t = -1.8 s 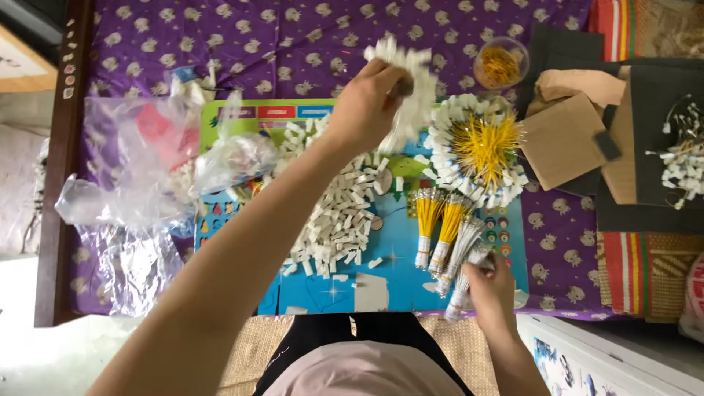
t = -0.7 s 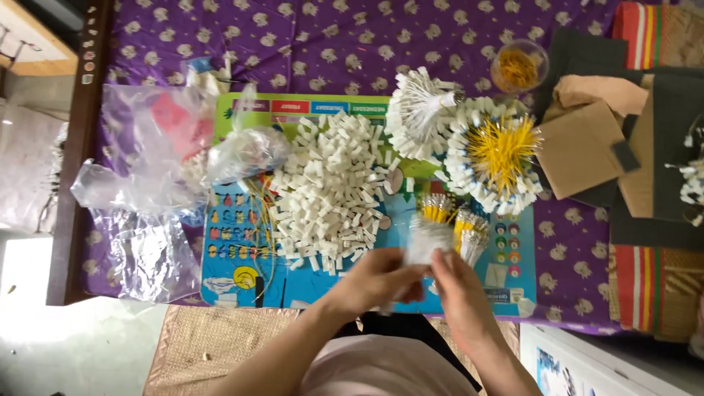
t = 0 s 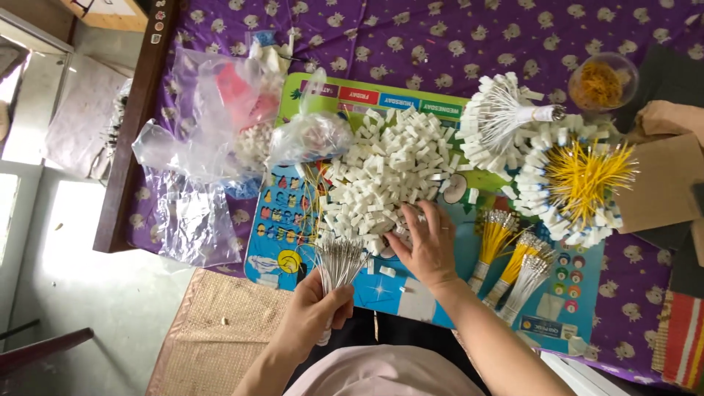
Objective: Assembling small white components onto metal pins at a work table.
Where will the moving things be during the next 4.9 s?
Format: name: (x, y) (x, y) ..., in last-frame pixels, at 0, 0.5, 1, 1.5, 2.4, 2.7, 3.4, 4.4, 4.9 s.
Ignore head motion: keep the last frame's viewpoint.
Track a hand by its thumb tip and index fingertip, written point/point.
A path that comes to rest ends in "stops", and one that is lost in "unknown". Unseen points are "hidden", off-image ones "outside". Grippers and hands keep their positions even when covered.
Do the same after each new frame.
white wire bundle with metal pins: (336, 279) (328, 271) (322, 268) (329, 255) (324, 264) (324, 263) (328, 254) (341, 257) (355, 254)
handful of small white plastic connectors: (405, 233) (406, 229) (434, 226) (403, 279) (386, 304) (377, 300) (402, 296) (413, 300) (410, 306)
left hand: (351, 287)/(342, 291) (342, 287)/(335, 291) (338, 282)/(325, 284) (358, 273)/(353, 275) (350, 282)/(332, 295) (349, 282)/(333, 298) (350, 264)/(327, 287) (359, 279)/(341, 289) (371, 281)/(344, 284)
right hand: (386, 234)/(403, 209) (396, 226)/(409, 217) (432, 204)/(430, 206) (395, 248)/(390, 237) (374, 269)/(378, 277) (359, 268)/(365, 276) (408, 256)/(393, 254) (397, 265)/(390, 269) (385, 269)/(385, 278)

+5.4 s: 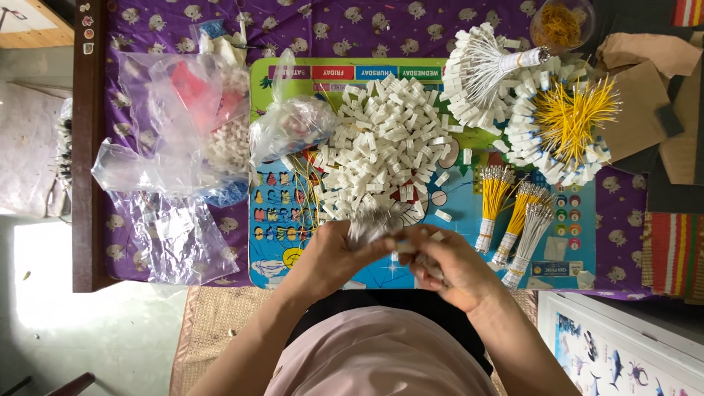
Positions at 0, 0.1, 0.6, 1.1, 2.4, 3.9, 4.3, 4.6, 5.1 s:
white wire bundle with metal pins: (370, 229) (358, 220) (354, 228) (353, 230) (362, 227) (365, 225) (368, 226) (370, 227) (361, 226)
left hand: (395, 250)/(356, 267) (382, 232)/(362, 253) (388, 242)/(380, 256) (384, 243)/(381, 253) (394, 237)/(371, 264) (386, 241)/(359, 259) (387, 238)/(362, 262) (384, 230)/(370, 258) (394, 237)/(379, 259)
right hand: (413, 235)/(408, 244) (426, 225)/(409, 225) (410, 235)/(398, 236) (421, 232)/(400, 224) (408, 235)/(396, 230) (415, 224)/(406, 230) (406, 225)/(400, 232) (403, 225)/(395, 231) (407, 224)/(401, 222)

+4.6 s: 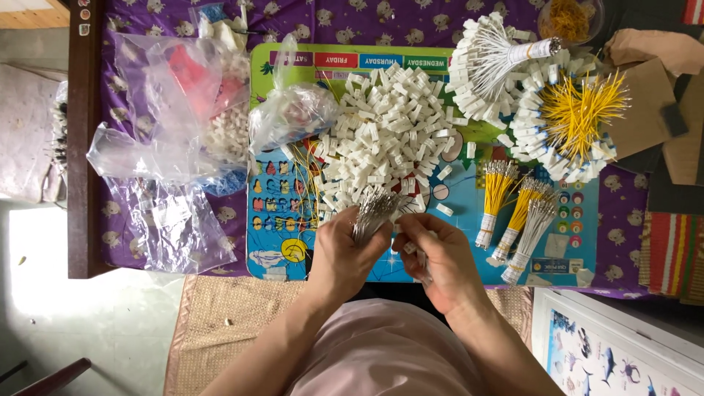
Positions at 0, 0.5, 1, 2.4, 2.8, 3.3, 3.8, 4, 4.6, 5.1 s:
white wire bundle with metal pins: (372, 217) (363, 216) (376, 223) (359, 214) (364, 217) (368, 216) (371, 218) (374, 215) (363, 219) (350, 219)
handful of small white plastic connectors: (419, 253) (425, 245) (434, 248) (434, 252) (431, 254) (420, 254) (415, 255) (425, 251) (445, 255) (443, 250)
left hand: (386, 221)/(371, 249) (396, 228)/(380, 250) (404, 240)/(391, 248) (389, 222)/(382, 236) (388, 221)/(380, 228) (394, 222)/(386, 235) (393, 222)/(383, 232) (397, 222)/(385, 237) (398, 231)/(382, 248) (393, 227)/(388, 232)
right hand: (405, 216)/(397, 222) (410, 215)/(403, 213) (419, 212)/(408, 216) (426, 213)/(412, 226) (421, 211)/(409, 228) (411, 208)/(400, 226) (405, 212)/(397, 227) (413, 210)/(405, 215) (426, 214)/(412, 221) (426, 224)/(410, 217)

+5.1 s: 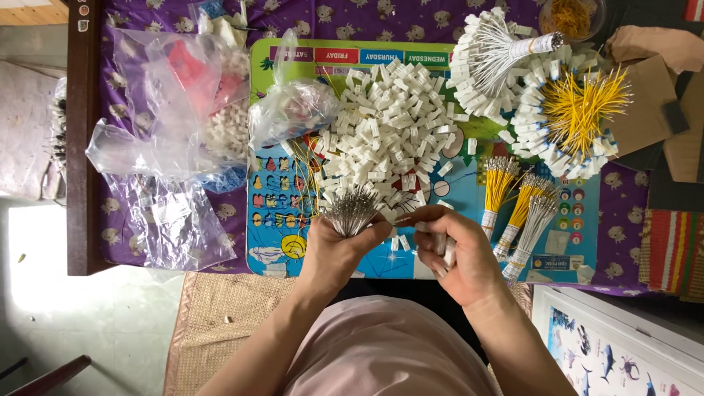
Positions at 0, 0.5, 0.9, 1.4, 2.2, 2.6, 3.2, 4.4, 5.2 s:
white wire bundle with metal pins: (351, 215) (357, 217) (354, 222) (372, 222) (372, 218) (363, 216) (375, 218) (367, 210) (357, 212)
handful of small white plastic connectors: (443, 246) (435, 251) (434, 258) (430, 259) (431, 250) (440, 238) (446, 255) (437, 242) (435, 240)
left hand: (394, 223)/(389, 228) (392, 231)/(384, 239) (389, 231)/(381, 239) (391, 236)/(377, 241) (400, 230)/(373, 256) (382, 227)/(366, 240) (392, 231)/(383, 236) stops
right hand: (426, 221)/(411, 213) (422, 216)/(417, 222) (416, 222)/(400, 213) (409, 219)/(405, 227) (412, 216)/(405, 218) (443, 221)/(427, 207) (425, 232)/(411, 220) (432, 206)/(417, 199) (409, 227)/(407, 217)

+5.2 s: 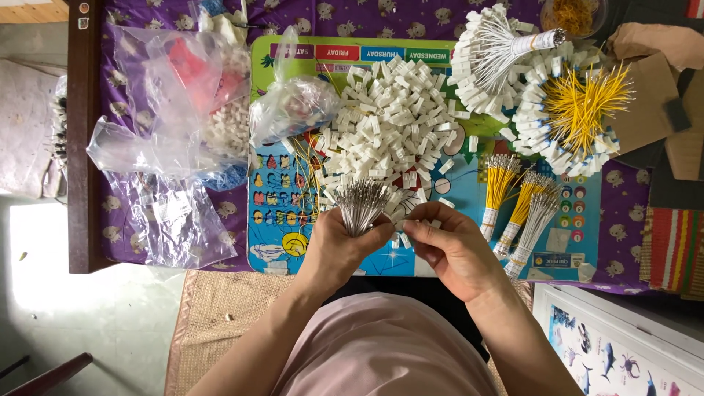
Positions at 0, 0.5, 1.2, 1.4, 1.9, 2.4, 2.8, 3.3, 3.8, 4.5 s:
white wire bundle with metal pins: (359, 209) (374, 218) (386, 223) (384, 218) (378, 214) (370, 211) (353, 202) (358, 207) (373, 211) (364, 204)
handful of small white plastic connectors: (437, 236) (446, 251) (440, 245) (440, 246) (439, 249) (437, 246) (431, 247) (444, 252) (442, 251) (444, 241)
left hand: (391, 228)/(388, 233) (392, 232)/(382, 237) (392, 242)/(378, 240) (393, 237)/(376, 239) (399, 236)/(383, 244) (396, 230)/(383, 238) (389, 219)/(384, 220) (384, 227)/(380, 230) (385, 229)/(384, 223) (391, 213)/(377, 231)
right hand: (410, 224)/(409, 214) (421, 227)/(416, 217) (417, 228)/(417, 227) (414, 230)/(414, 229) (417, 226)/(416, 231) (411, 220)/(406, 218) (417, 221)/(400, 213) (424, 222)/(412, 215) (415, 218)/(410, 223) (445, 218)/(439, 201)

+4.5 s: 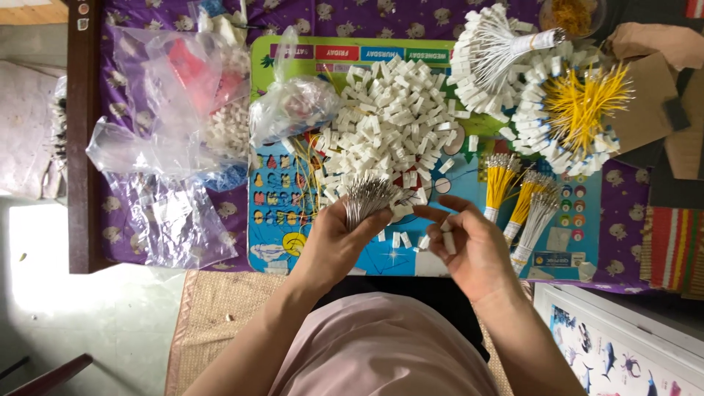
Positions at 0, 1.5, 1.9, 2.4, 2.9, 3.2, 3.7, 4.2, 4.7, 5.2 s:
white wire bundle with metal pins: (364, 202) (364, 209) (378, 213) (376, 212) (360, 207) (366, 210) (366, 209) (370, 210) (372, 212) (328, 196)
handful of small white plastic connectors: (444, 240) (427, 234) (420, 227) (437, 231) (439, 213) hidden hidden hidden hidden hidden
left hand: (391, 211)/(377, 229) (389, 233)/(376, 245) (397, 230)/(387, 233) (403, 228)/(385, 244) (392, 222)/(387, 230) (397, 231)/(388, 239) (392, 228)/(372, 245) (389, 240)/(372, 254) (388, 227)/(369, 241) (354, 209)/(340, 229)
right hand: (445, 216)/(440, 199) (419, 230)/(409, 205) (411, 231)/(412, 207) (413, 214)/(411, 207) (437, 224)/(431, 188) (428, 227)/(413, 210) (422, 231)/(407, 219) (409, 235)/(396, 222) (414, 225)/(404, 209) (379, 233)/(416, 174)

